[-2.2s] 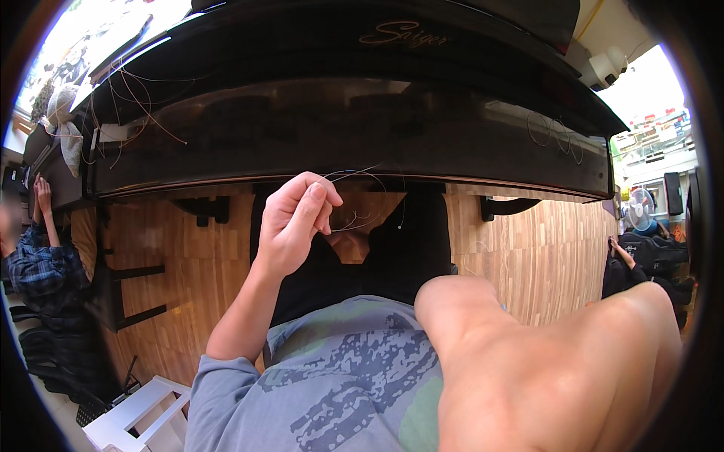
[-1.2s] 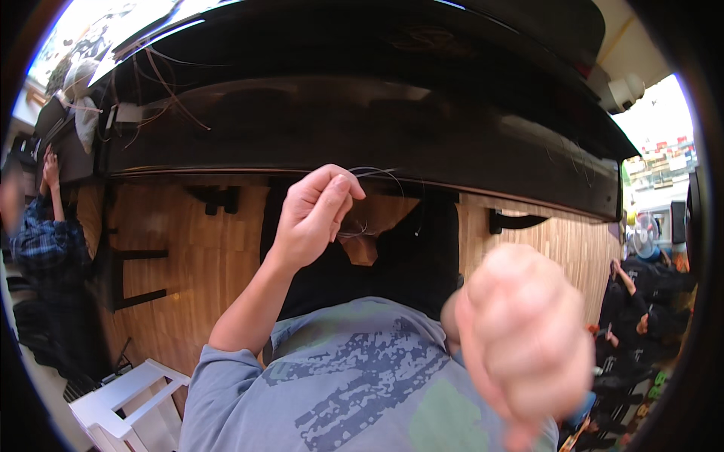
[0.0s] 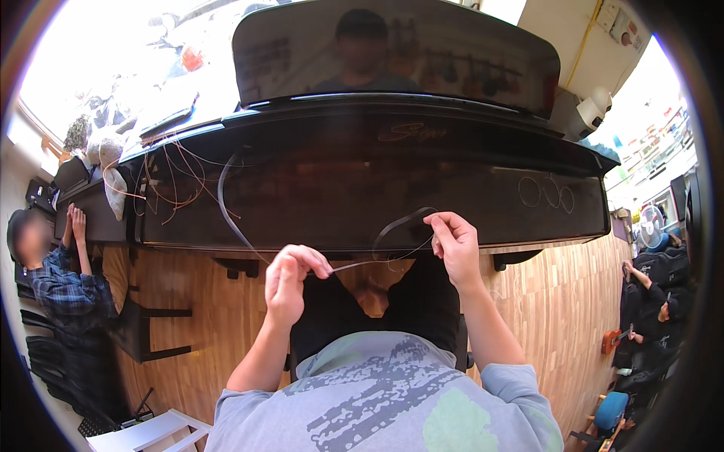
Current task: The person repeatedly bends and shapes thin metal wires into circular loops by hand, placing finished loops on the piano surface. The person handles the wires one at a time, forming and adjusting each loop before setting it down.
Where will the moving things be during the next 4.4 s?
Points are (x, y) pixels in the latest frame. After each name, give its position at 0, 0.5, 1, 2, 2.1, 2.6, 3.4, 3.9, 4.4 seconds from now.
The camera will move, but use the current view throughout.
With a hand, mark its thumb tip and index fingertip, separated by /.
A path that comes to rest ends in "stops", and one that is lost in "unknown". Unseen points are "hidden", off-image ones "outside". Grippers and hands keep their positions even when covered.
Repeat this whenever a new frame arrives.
thin silver wire with a kinked end: (362, 263) (431, 243) (383, 231) (417, 304) (422, 310) (409, 240) (393, 234) (403, 214) (387, 221)
left hand: (287, 258)/(317, 266) (380, 317)/(391, 279) (370, 251)/(383, 239) (376, 231)/(386, 239) (376, 232)/(384, 239) (370, 227)/(376, 228) (313, 203)/(321, 216) (309, 206)/(317, 219) (346, 241)/(341, 258)
right hand: (435, 218)/(426, 223) (476, 202)/(461, 203) (440, 217)/(444, 186) (404, 211)/(394, 185) (407, 208)/(399, 181) (435, 188)/(434, 158) (456, 190)/(444, 199) (517, 178)/(506, 202) (439, 208)/(444, 192)

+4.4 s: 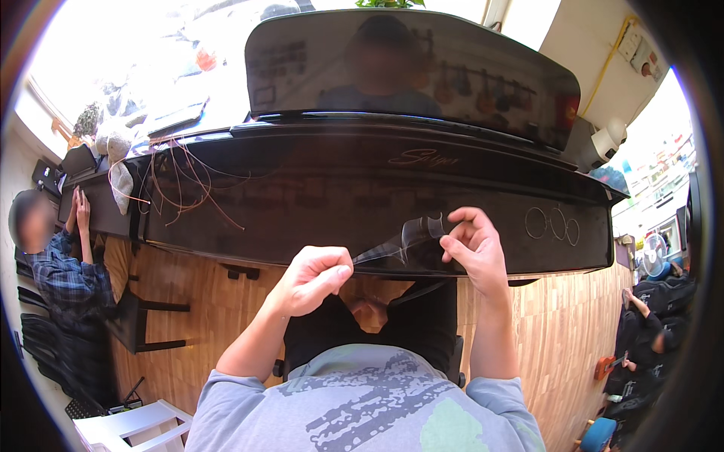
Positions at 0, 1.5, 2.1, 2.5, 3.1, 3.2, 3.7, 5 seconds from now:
thin silver wire with a kinked end: (390, 251) (396, 312) (370, 321) (366, 325) (355, 312) (351, 311) (283, 262) (217, 139)
left hand: (348, 269)/(342, 284) (307, 253)/(274, 273) (297, 254)/(268, 274) (294, 260)/(272, 275) (290, 312)/(280, 309) (290, 313)/(284, 312) (267, 293)/(240, 258) (201, 176)/(213, 179)
right hand: (444, 240)/(451, 223) (476, 241)/(489, 264) (456, 231)/(461, 262) (434, 240)/(442, 271) (412, 232)/(419, 263) (407, 230)/(415, 261) (292, 268)/(305, 268) (229, 62)/(234, 53)

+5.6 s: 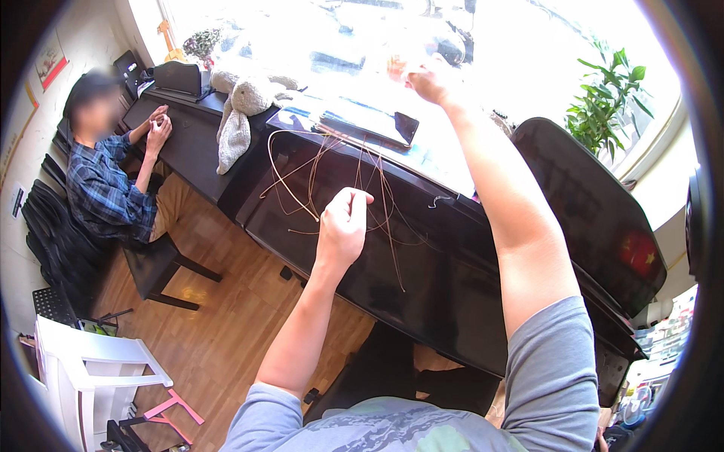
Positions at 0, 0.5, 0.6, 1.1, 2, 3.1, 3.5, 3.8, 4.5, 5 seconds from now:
thin coiled wire with a purple ball end: (589, 365) (589, 365) (589, 365) (589, 365) (533, 335) (532, 304) stops
left hand: (360, 195)/(368, 203) (366, 198)/(364, 189) (374, 204)/(360, 185) (470, 331)/(474, 330) (524, 324)/(533, 310) (522, 282)/(524, 277) (525, 288)/(528, 281) stops
right hand: (408, 70)/(409, 70) (449, 58)/(448, 56) (443, 54)/(438, 51) (500, 351)/(503, 348) (522, 350)/(525, 347) (536, 288)/(537, 281) (540, 286)/(543, 280) stops

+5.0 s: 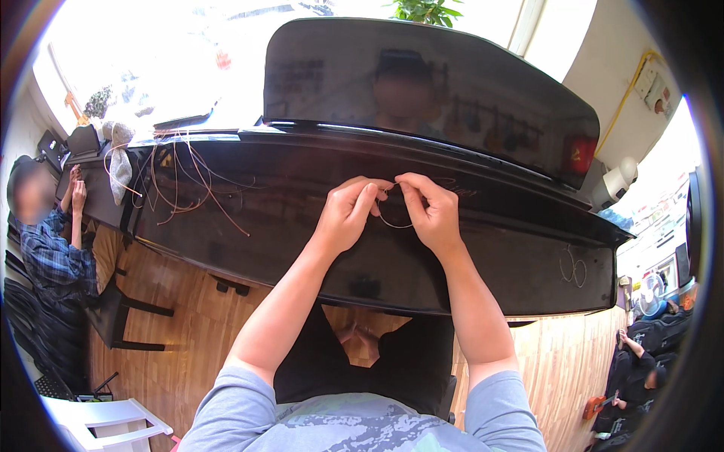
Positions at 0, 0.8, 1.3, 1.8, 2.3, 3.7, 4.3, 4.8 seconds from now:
thin coiled wire with a purple ball end: (396, 206) (397, 203) (409, 191) (403, 197) (397, 203) (418, 188) (397, 196) (390, 191)
left hand: (380, 191)/(387, 184) (384, 198)/(382, 179) (375, 188)/(369, 164) (391, 201)/(382, 169) (381, 196)/(381, 169) (379, 201)/(375, 163) (381, 200)/(393, 183) (370, 183)/(385, 182)
right hand: (405, 186)/(402, 178) (404, 183)/(400, 175) (422, 172)/(418, 166) (416, 179)/(412, 172) (408, 184)/(399, 184) (435, 173)/(432, 164) (407, 180)/(402, 167) (400, 189)/(395, 169)

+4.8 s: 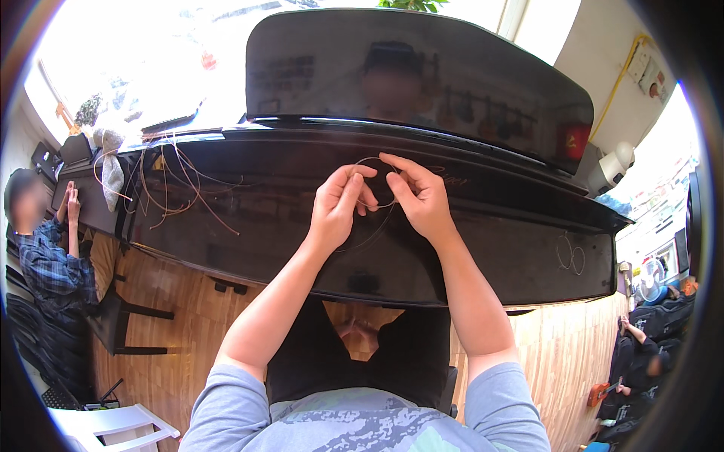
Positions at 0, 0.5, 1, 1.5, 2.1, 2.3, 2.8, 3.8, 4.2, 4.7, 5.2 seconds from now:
thin coiled wire with a purple ball end: (376, 183) (357, 175) (361, 182) (366, 195) (377, 197) (375, 205) (368, 199) (362, 198) (352, 190) (314, 237) (350, 324)
left hand: (357, 176)/(373, 174) (329, 166)/(341, 155) (348, 167)/(358, 161) (351, 165)/(379, 185) (363, 174)/(379, 195) (367, 179)/(380, 196) (355, 173)/(365, 181) (350, 169)/(358, 169) (338, 164)/(344, 164) (294, 204)/(306, 201) (337, 289)/(347, 286)
right hand: (388, 180)/(383, 161) (379, 186)/(369, 186) (385, 182)/(375, 179) (370, 203)/(360, 194) (371, 201)/(367, 168) (371, 198)/(384, 185) (376, 205)/(404, 200) (386, 193)/(389, 190) (390, 203)/(393, 201) (370, 214)/(372, 197) (404, 318)/(395, 306)

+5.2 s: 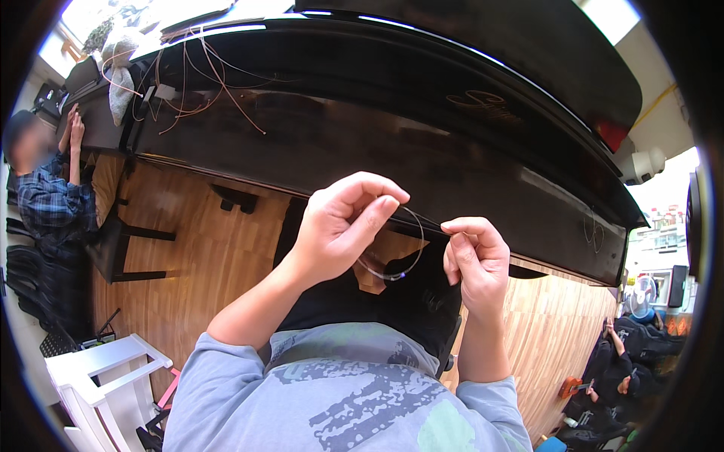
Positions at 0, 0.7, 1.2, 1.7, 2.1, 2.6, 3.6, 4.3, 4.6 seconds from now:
thin coiled wire with a purple ball end: (394, 242) (408, 258) (399, 270) (403, 275) (403, 301) (407, 290) (452, 276) (416, 285) (421, 271)
left hand: (388, 197)/(398, 196) (399, 227)/(399, 232) (395, 219)/(404, 242) (394, 238)/(390, 189) (410, 284)/(430, 266) (397, 289)/(408, 287) (275, 247)/(354, 295) (399, 280)/(404, 278) (398, 263)/(405, 262)
right hand: (451, 243)/(443, 229) (432, 255)/(427, 250) (419, 275)/(410, 277) (425, 280)/(417, 280) (432, 298)/(423, 301) (418, 291)/(413, 292) (456, 270)/(455, 263) (422, 273)/(424, 261) (437, 264)/(436, 253)

